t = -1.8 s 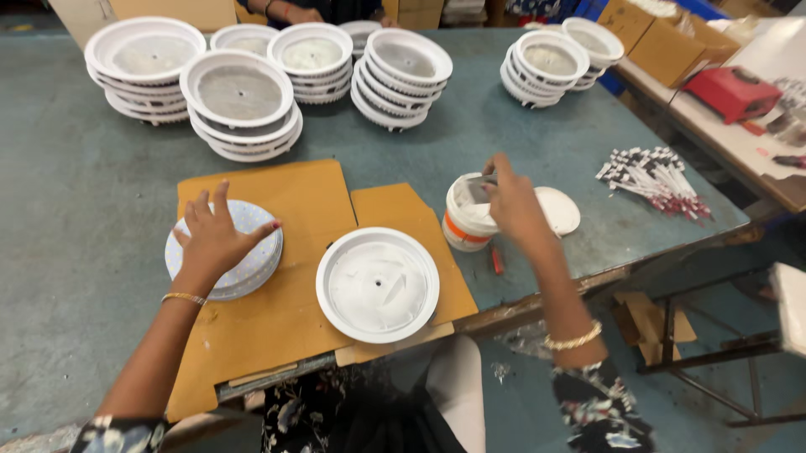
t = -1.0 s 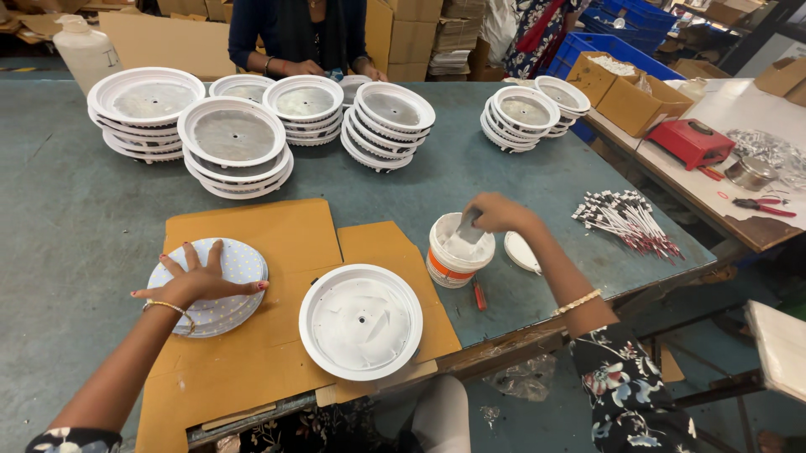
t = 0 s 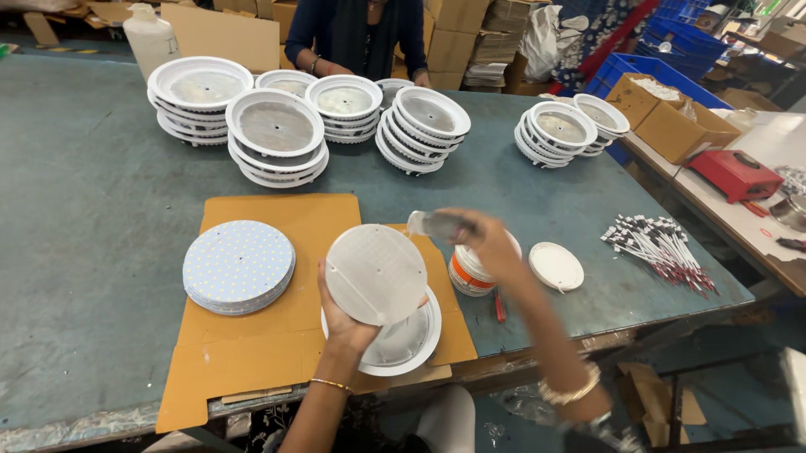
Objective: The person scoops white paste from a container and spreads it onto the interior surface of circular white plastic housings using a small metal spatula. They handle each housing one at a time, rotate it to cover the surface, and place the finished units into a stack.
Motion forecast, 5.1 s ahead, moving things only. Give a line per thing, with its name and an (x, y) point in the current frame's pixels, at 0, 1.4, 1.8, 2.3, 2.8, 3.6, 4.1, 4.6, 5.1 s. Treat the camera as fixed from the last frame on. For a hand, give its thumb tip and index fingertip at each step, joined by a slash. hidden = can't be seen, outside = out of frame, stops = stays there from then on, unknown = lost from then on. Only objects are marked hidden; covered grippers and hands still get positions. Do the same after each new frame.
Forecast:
small metal spatula: (437, 225) (422, 261) (405, 284) (446, 280) (488, 253) (516, 224) (445, 270) (436, 304) (425, 318)
round LED board with metal back: (375, 274) (391, 287) (385, 286) (379, 299) (386, 305) (413, 301) (400, 291) (383, 289) (386, 292)
left hand: (320, 263)/(365, 247) (384, 295)/(394, 256) (371, 275)/(389, 256) (335, 273)/(377, 261) (340, 277)/(378, 266) (369, 275)/(412, 269) (349, 272)/(395, 257) (334, 274)/(374, 256) (341, 267)/(383, 255)
right hand: (457, 237)/(441, 214) (416, 267)/(415, 260) (403, 295)/(397, 270) (458, 297)/(450, 274) (497, 251)/(496, 243) (516, 229)/(507, 222) (452, 278)/(437, 264) (437, 316)/(421, 293) (431, 323)/(417, 306)

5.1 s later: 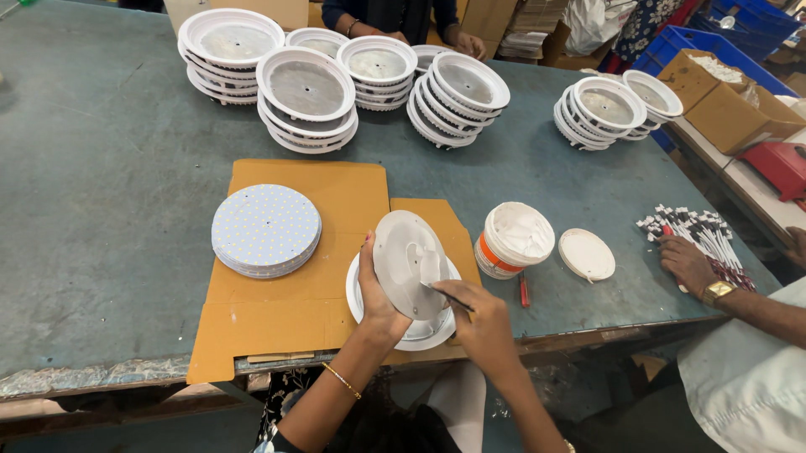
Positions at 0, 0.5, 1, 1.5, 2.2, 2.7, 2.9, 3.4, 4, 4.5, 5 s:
small metal spatula: (447, 293) (440, 280) (453, 281) (446, 290) (433, 259) (456, 270) (429, 280) (449, 276) (448, 271) (460, 265) (421, 280)
round LED board with metal back: (411, 264) (408, 265) (415, 260) (420, 258) (422, 273) (423, 280) (419, 281) (414, 281) (417, 290) stops
left hand: (365, 235)/(408, 226) (369, 239)/(409, 232) (387, 249)/(413, 236) (411, 259)/(416, 226) (400, 251)/(428, 250) (389, 253)/(429, 248) (385, 254)/(422, 246) (378, 259)/(415, 248) (378, 269)/(414, 256) (379, 275)/(414, 262) (392, 272)/(421, 262)
right hand: (453, 299)/(439, 281) (445, 289)/(434, 271) (445, 283)/(448, 277) (439, 288)/(438, 288) (438, 267)/(424, 245) (453, 272)/(441, 254) (435, 286)/(421, 265) (446, 277)/(438, 262) (452, 273)/(441, 255) (452, 263)/(456, 261) (425, 292)/(420, 273)

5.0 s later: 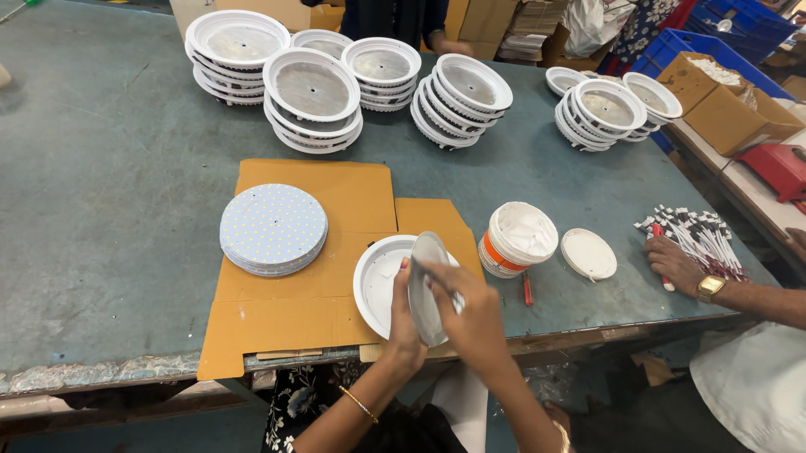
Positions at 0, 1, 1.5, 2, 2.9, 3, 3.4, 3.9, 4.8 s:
small metal spatula: (431, 274) (463, 306) (440, 348) (463, 295) stops
round LED board with metal back: (428, 288) (414, 281) (396, 272) (364, 267) (376, 284) (376, 284) (374, 292) (379, 287) (364, 250)
left hand: (400, 268)/(428, 258) (363, 249)/(409, 241) (342, 249)/(391, 233) (311, 253)/(353, 232) (302, 273)/(361, 250) (300, 274)/(360, 250) (293, 277)/(362, 255) (303, 258)/(383, 234) (420, 273)/(393, 194)
right hand: (434, 287)/(429, 268) (462, 321)/(446, 292) (450, 360)/(438, 328) (474, 285)/(466, 291) (430, 325)/(433, 324) (429, 325)/(434, 324) (434, 327)/(432, 327) (436, 330)/(434, 328) (529, 288)/(537, 281)

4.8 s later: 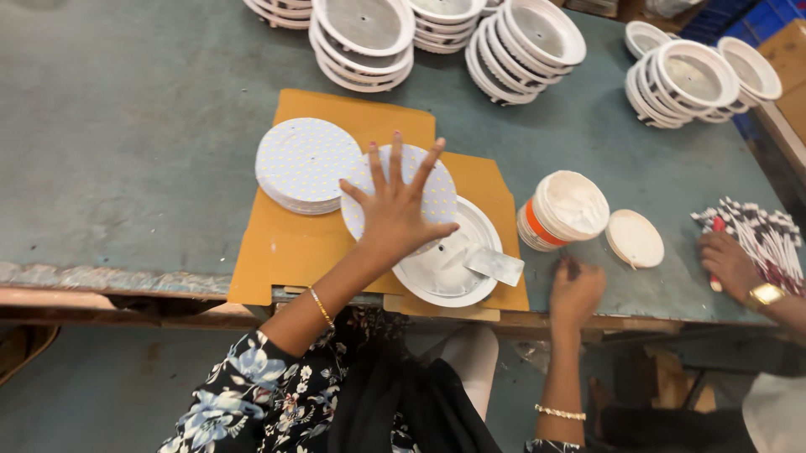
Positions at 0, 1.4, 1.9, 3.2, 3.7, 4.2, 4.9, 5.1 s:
small metal spatula: (495, 266) (495, 266) (495, 266) (495, 266) (495, 266) (506, 269) (546, 270) (541, 269)
round LED board with metal back: (399, 201) (359, 177) (354, 189) (299, 210) (392, 226) (468, 245) (461, 256) (455, 258)
small red-handled tool: (570, 268) (379, 287) (387, 268) (334, 287) (603, 295) (575, 252) stops
left hand: (454, 234)/(439, 144) (400, 155)/(296, 128) (394, 165)/(283, 140) (242, 207)/(253, 165) (362, 239)/(376, 131) (479, 288)/(488, 204) (408, 242)/(396, 224) (403, 251)/(400, 234)
right hand: (562, 264)/(571, 259) (374, 280)/(379, 250) (378, 273)/(380, 243) (323, 296)/(334, 287) (596, 286)/(606, 279) (512, 267)/(504, 279) (554, 276)/(541, 286) (552, 277)/(543, 284)

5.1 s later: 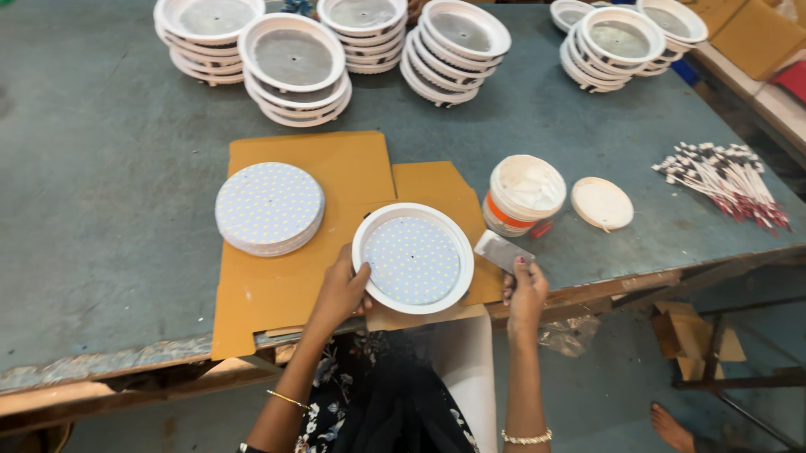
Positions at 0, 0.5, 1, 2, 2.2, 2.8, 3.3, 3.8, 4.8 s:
small metal spatula: (504, 253) (492, 246) (531, 272) (510, 247) (506, 246) (504, 249) (507, 259) (510, 258) (539, 177)
round LED board with metal back: (412, 260) (26, 323) outside hidden hidden hidden hidden hidden hidden
round white plastic housing: (412, 258) (33, 314) outside hidden hidden hidden hidden hidden hidden
round white plastic housing: (291, 53) (291, 53) (291, 53) (291, 53) (291, 53) (291, 53) (302, 61) (299, 46) (400, 261)
left hand: (367, 264)/(363, 248) outside outside (423, 353)/(425, 335) (445, 345)/(453, 325) (302, 209)/(317, 191) (259, 54)/(242, 51) (270, 5)/(259, 15) (371, 223)/(372, 218)
right hand: (521, 258)/(514, 267) (513, 253)/(510, 259) (551, 283)/(550, 284) (530, 253)/(519, 263) (526, 253)/(515, 263) (524, 258)/(513, 264) (526, 269)/(513, 275) (529, 267)/(516, 275) (552, 180)/(536, 176)

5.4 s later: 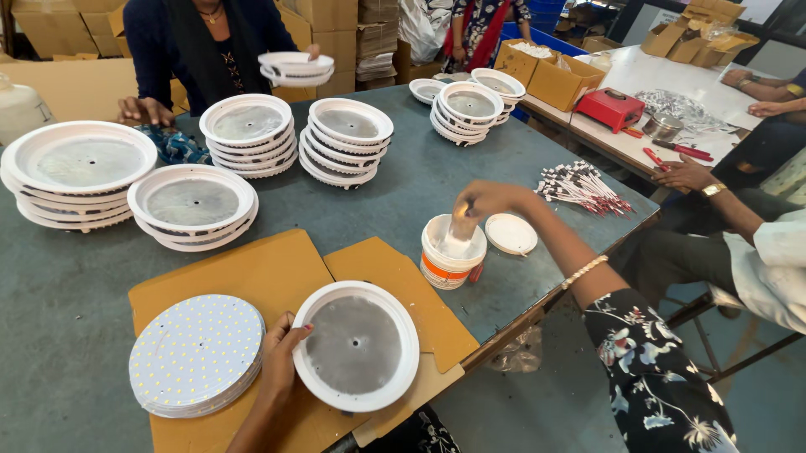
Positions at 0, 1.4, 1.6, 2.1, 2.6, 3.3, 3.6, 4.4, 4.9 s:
small metal spatula: (462, 225) (469, 214) (458, 225) (353, 326) (384, 359) (396, 314) (388, 337) (412, 340) (423, 398)
round white plastic housing: (355, 345) (351, 352) (350, 353) (341, 355) (355, 354) (388, 378) (388, 371) (387, 360) (392, 372)
left hand: (307, 327)/(302, 336) (303, 319)/(299, 350) (303, 319)/(298, 348) (298, 324)/(289, 357) (312, 326)/(302, 359) (359, 342)/(358, 338) (360, 328)/(356, 343) (353, 313)/(346, 344) (357, 339)/(358, 366)
right hand: (473, 219)/(459, 218) (468, 213)/(474, 202) (456, 225)/(459, 212) (373, 359)/(351, 331) (405, 374)/(385, 352) (392, 320)/(393, 320) (385, 342)/(370, 324) (433, 356)/(410, 339) (421, 400)/(409, 384)

